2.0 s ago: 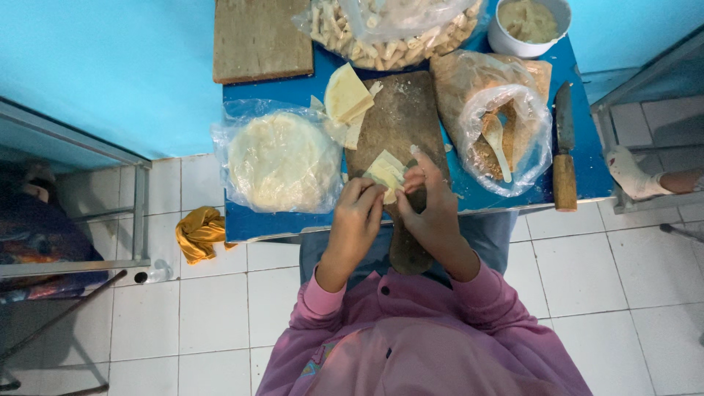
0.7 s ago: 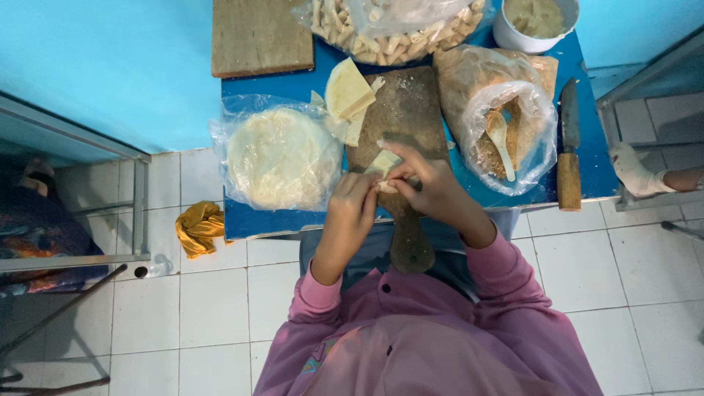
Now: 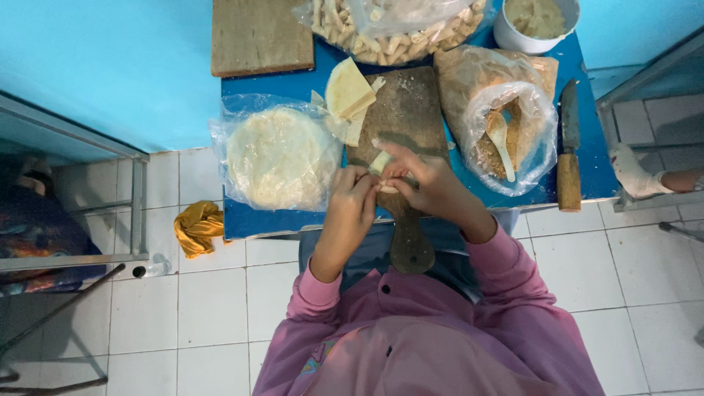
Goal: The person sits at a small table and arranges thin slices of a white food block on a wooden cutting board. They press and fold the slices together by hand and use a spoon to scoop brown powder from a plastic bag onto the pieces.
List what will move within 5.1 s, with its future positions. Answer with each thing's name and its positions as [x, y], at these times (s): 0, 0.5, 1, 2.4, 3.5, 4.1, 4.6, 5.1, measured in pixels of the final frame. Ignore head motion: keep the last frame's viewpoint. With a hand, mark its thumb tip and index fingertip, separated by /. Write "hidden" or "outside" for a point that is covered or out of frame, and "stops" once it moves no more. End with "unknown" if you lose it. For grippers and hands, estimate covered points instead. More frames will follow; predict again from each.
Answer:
white plastic spoon: [502, 144] [502, 144] [502, 144] hidden [502, 139] [494, 159] [404, 175] [404, 174]
left hand: [376, 188]/[377, 181] [370, 181]/[373, 175] [368, 174]/[368, 161] [374, 180]/[363, 162] [368, 182]/[363, 168] [365, 178]/[362, 168] stops
right hand: [387, 182]/[379, 144] [384, 181]/[375, 152] [382, 173]/[371, 147] [482, 114]/[532, 61] [513, 144]/[537, 125] [536, 168]/[562, 154] [436, 184]/[455, 163] [434, 186]/[454, 169]

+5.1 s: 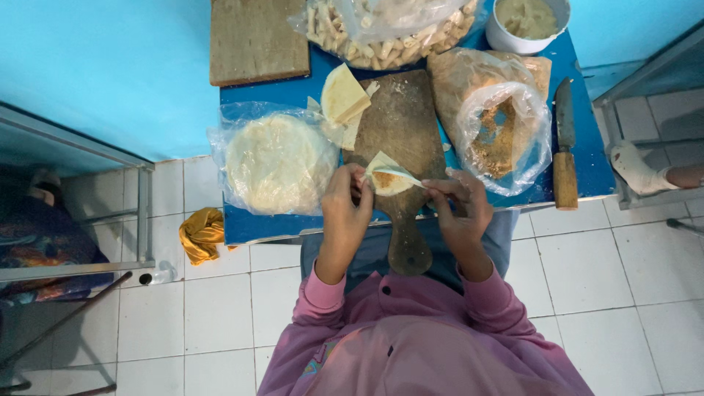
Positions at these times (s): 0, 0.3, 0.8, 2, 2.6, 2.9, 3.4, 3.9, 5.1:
white plastic spoon: [403, 176] [402, 176] [479, 163] [509, 150] stops
left hand: [366, 179]/[362, 171] [366, 179]/[363, 172] [371, 181]/[368, 172] [378, 189]/[383, 179] [378, 188]/[380, 173] [378, 190]/[381, 178] [379, 189]/[381, 178] [378, 183]/[379, 178] [379, 181]/[380, 174]
right hand: [434, 188]/[453, 171] [435, 189]/[454, 175] [512, 178]/[544, 168] [407, 182]/[414, 145] [385, 189]/[390, 152] [395, 196]/[390, 159] [393, 183]/[387, 146] [395, 188]/[397, 146] [391, 187]/[392, 160]

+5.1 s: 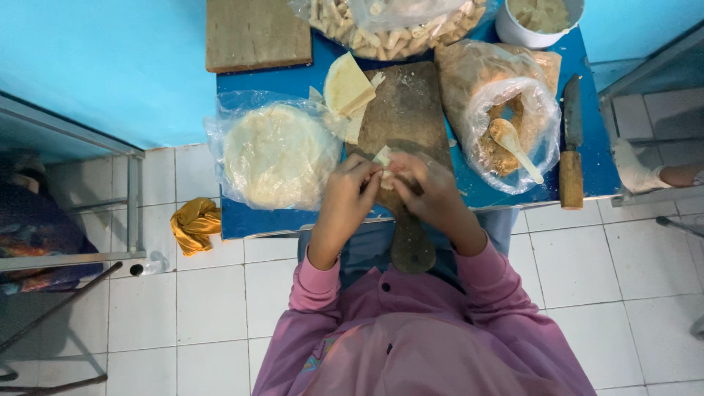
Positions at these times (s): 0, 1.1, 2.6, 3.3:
thin white pastry wrapper: [383, 160] [384, 159] [385, 143] [439, 10]
left hand: [379, 175]/[380, 167] [379, 174]/[379, 169] [374, 164]/[372, 143] [378, 168]/[363, 149]
right hand: [391, 181]/[394, 154] [391, 173]/[386, 137] [393, 150]/[395, 126] [491, 61]/[518, 4]

